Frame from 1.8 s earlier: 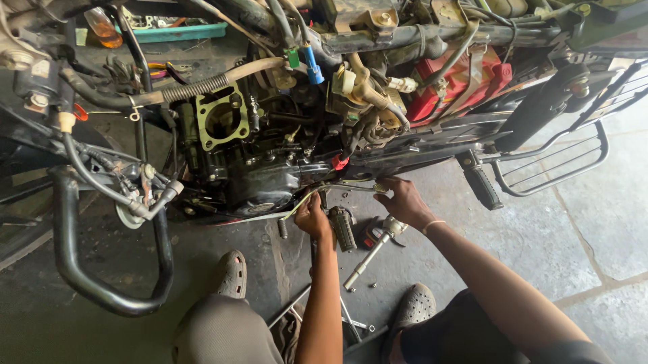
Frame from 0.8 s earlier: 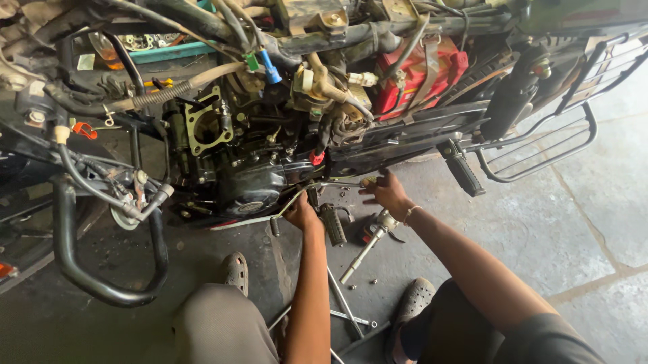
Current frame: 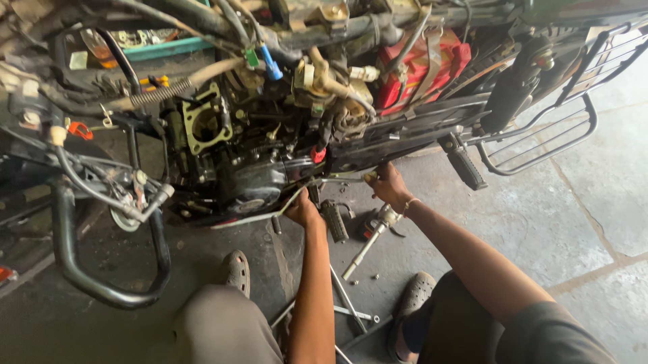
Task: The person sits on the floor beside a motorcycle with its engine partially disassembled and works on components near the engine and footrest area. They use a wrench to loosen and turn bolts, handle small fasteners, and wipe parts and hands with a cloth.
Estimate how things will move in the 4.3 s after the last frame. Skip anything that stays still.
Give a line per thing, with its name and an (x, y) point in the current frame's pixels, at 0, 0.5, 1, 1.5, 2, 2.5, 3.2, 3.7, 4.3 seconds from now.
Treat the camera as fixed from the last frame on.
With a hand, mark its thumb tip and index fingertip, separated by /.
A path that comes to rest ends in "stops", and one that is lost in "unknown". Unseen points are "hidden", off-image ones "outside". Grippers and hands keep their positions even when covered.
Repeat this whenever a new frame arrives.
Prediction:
left hand: (296, 172)/(282, 175) (299, 174)/(291, 168) (303, 175)/(287, 171) (293, 192)/(283, 182) (271, 198)/(276, 182) (273, 196)/(282, 184) (294, 190)/(296, 184) (310, 170)/(305, 175) (309, 169)/(304, 172)
right hand: (362, 172)/(369, 160) (363, 175)/(367, 162) (360, 177)/(368, 167) (358, 178)/(362, 166) (357, 178)/(354, 175) (359, 181)/(366, 185) (355, 186)/(355, 172) (354, 183)/(361, 166) (354, 184)/(361, 172)

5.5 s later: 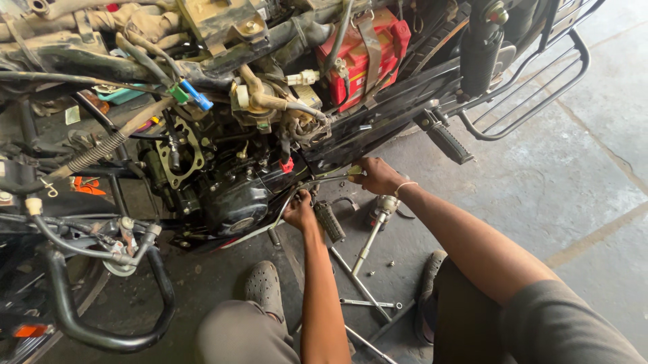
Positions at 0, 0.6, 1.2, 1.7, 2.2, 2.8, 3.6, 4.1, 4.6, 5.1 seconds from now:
left hand: (303, 177)/(291, 172) (305, 179)/(293, 177) (303, 177)/(290, 174) (302, 176)/(293, 175) (300, 175)/(295, 177) (297, 179)/(295, 177) (278, 202)/(279, 196) (287, 187)/(284, 189) (294, 183)/(289, 182) (292, 185)/(289, 180)
right hand: (346, 177)/(348, 165) (347, 177)/(351, 164) (348, 177)/(349, 168) (346, 170)/(352, 160) (378, 164)/(398, 143) (346, 175)/(354, 165) stops

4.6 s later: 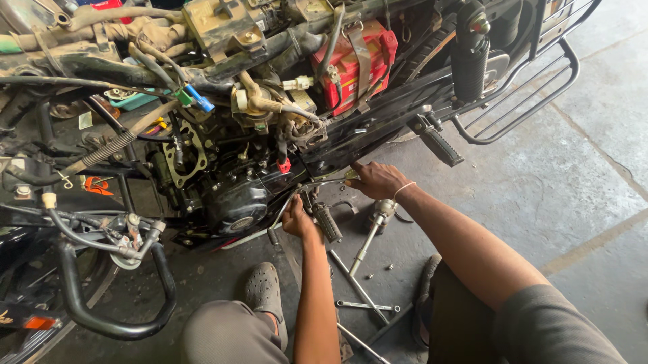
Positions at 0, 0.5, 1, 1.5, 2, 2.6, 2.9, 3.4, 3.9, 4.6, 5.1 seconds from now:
right hand: (345, 182)/(355, 167) (345, 183)/(355, 170) (344, 184)/(357, 174) (345, 184)/(355, 173) (346, 184)/(356, 174) (348, 186)/(355, 174) (350, 186)/(353, 169) (345, 181)/(349, 167) (349, 169)/(349, 167) (354, 165)/(353, 169) (360, 166)/(356, 167)

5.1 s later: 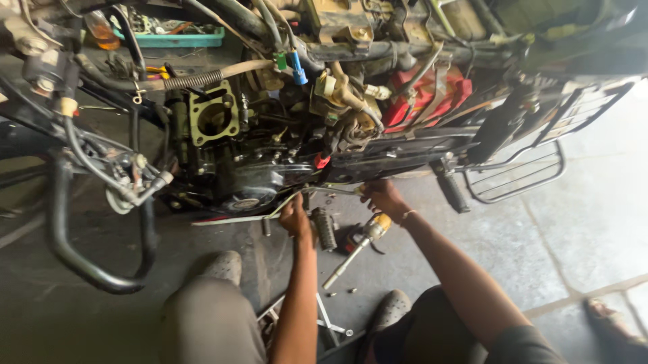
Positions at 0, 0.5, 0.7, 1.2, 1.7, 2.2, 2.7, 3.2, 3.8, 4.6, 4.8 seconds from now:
left hand: (293, 179)/(294, 176) (295, 176)/(293, 174) (293, 175)/(294, 172) (293, 175)/(298, 184) (295, 176)/(301, 183) (292, 172)/(297, 177) (295, 178)/(301, 188) (295, 177)/(295, 178) (297, 178)/(294, 184) (297, 176)/(295, 176) (297, 181)/(293, 187)

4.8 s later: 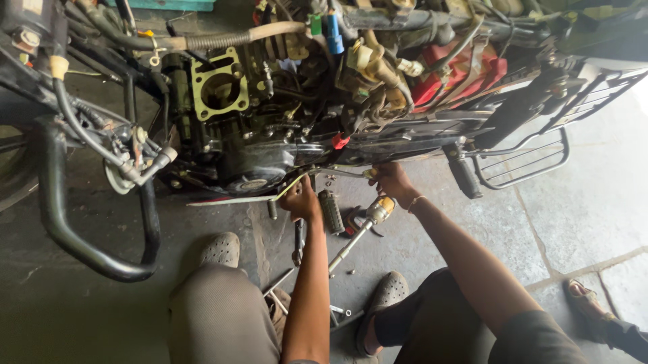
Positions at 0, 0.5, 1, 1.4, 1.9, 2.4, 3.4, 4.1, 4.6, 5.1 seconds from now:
right hand: (368, 170)/(365, 169) (365, 170)/(363, 169) (367, 173)/(360, 166) (362, 170)/(359, 168) (355, 176)/(352, 164) (355, 177)/(353, 160) (356, 165)/(351, 165) (360, 172)/(353, 161) stops

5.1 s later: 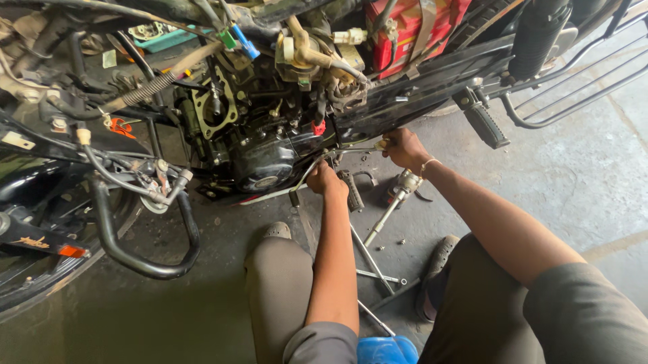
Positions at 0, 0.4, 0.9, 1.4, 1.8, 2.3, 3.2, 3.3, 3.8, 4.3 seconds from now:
right hand: (385, 142)/(377, 131) (370, 144)/(375, 147) (368, 146)/(372, 137) (365, 145)/(370, 135) (363, 144)/(369, 136) (363, 144)/(369, 138) (367, 142)/(374, 134) (366, 144)/(375, 131) (367, 145)/(373, 133) (367, 147)/(374, 140)

